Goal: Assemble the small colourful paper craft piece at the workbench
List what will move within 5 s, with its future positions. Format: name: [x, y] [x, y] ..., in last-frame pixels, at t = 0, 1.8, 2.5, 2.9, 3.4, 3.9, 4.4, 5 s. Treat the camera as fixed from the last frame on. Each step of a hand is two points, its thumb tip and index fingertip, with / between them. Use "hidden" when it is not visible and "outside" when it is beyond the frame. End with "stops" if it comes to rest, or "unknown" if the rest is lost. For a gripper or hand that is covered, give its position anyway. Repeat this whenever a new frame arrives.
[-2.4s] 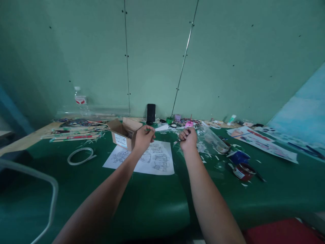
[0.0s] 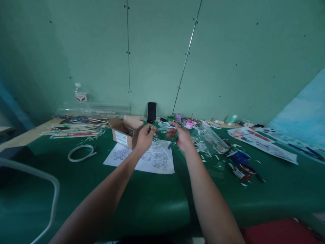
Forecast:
slim dark green craft knife: [175, 138] hidden [164, 146] [169, 133] [167, 129] [170, 128] [165, 129] [168, 134]
left hand: [155, 127]/[156, 131] [150, 123]/[150, 127] [159, 128]/[159, 123] [158, 125]/[159, 126] [159, 125]/[158, 129] [159, 129]/[154, 126] [161, 130]/[157, 136] [156, 127]/[154, 134]
right hand: [178, 124]/[169, 126] [171, 122]/[173, 122] [161, 147]/[161, 147] [166, 132]/[164, 132] [164, 130]/[163, 130] [164, 129]/[166, 134] [160, 132]/[164, 137] [162, 131]/[161, 138]

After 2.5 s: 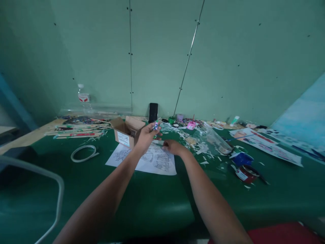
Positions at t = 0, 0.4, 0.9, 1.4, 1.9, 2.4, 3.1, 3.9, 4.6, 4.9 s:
slim dark green craft knife: [166, 146] [170, 133] [169, 129] [172, 129] [167, 130] [170, 135] stops
left hand: [162, 128]/[161, 124] [160, 126]/[161, 126] [161, 126]/[160, 130] [161, 129]/[156, 126] [163, 131]/[159, 137] [158, 128]/[156, 134] [165, 134]/[161, 140] [163, 132]/[158, 137] [159, 131]/[156, 135] [160, 132]/[156, 135]
right hand: [163, 147]/[163, 147] [167, 133]/[166, 132] [166, 130]/[165, 130] [166, 130]/[168, 134] [163, 132]/[166, 137] [164, 132]/[163, 138] [167, 130]/[164, 135] [165, 132]/[166, 139] [164, 134]/[163, 138] [164, 133]/[163, 137]

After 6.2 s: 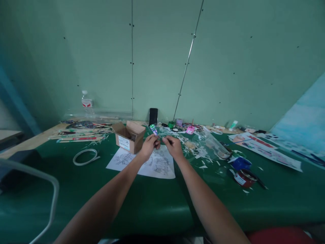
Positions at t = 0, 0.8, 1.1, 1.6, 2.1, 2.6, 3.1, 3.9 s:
green and purple paper cutout with clear film: [154, 130] [159, 133] [155, 130] [158, 132] [162, 135] [160, 134] [154, 130] [157, 132]
slim dark green craft knife: [169, 141] [175, 139] [170, 142] [171, 140] [175, 138] [180, 137] [171, 141] [172, 140]
left hand: [159, 136]/[156, 141] [163, 139]/[159, 144] [160, 137]/[155, 142] [161, 138]/[156, 144] [164, 141]/[159, 146] [164, 139]/[160, 144] [161, 134]/[157, 140] [162, 137]/[159, 144]
right hand: [163, 138]/[163, 144] [169, 135]/[169, 142] [163, 138]/[164, 145] [165, 137]/[166, 143] [168, 134]/[168, 140] [175, 132]/[173, 138] [165, 138]/[167, 145] [165, 137]/[166, 142]

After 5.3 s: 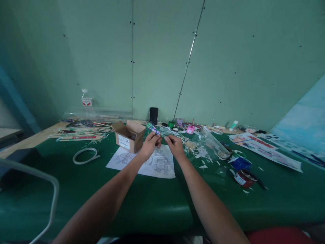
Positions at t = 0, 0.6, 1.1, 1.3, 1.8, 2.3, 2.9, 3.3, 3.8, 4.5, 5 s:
green and purple paper cutout with clear film: [153, 129] [155, 129] [160, 132] [162, 133] [166, 138] [168, 139] [170, 139] [170, 138] [161, 127] stops
slim dark green craft knife: [171, 140] [171, 140] [173, 139] [175, 138] [176, 134] [176, 134] [178, 131] [178, 132] [175, 138] [172, 140] [172, 140]
left hand: [161, 134]/[157, 138] [162, 135]/[157, 139] [165, 138]/[159, 142] [165, 140]/[160, 143] [170, 148]/[163, 149] [170, 148]/[162, 151] [170, 147]/[168, 151] [172, 148]/[168, 151] [163, 136]/[161, 141] stops
right hand: [165, 137]/[167, 144] [164, 137]/[166, 143] [167, 136]/[168, 141] [168, 135]/[169, 141] [172, 131]/[172, 137] [169, 132]/[173, 139] [172, 131]/[176, 138] [172, 130]/[174, 138] [170, 135]/[170, 141] [165, 138]/[167, 143] [166, 138]/[167, 142]

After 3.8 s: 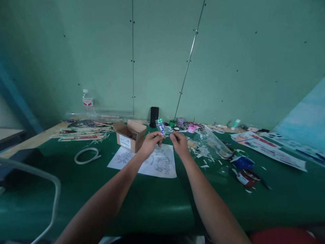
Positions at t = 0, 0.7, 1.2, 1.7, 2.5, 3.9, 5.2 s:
slim dark green craft knife: [176, 138] [173, 140] [173, 139] [173, 140] [173, 139] [171, 139] [164, 138]
right hand: [171, 134]/[171, 140] [166, 138]/[168, 143] [167, 137]/[168, 142] [167, 137]/[167, 142] [167, 137]/[167, 141] [167, 137]/[169, 145] [164, 137]/[162, 141]

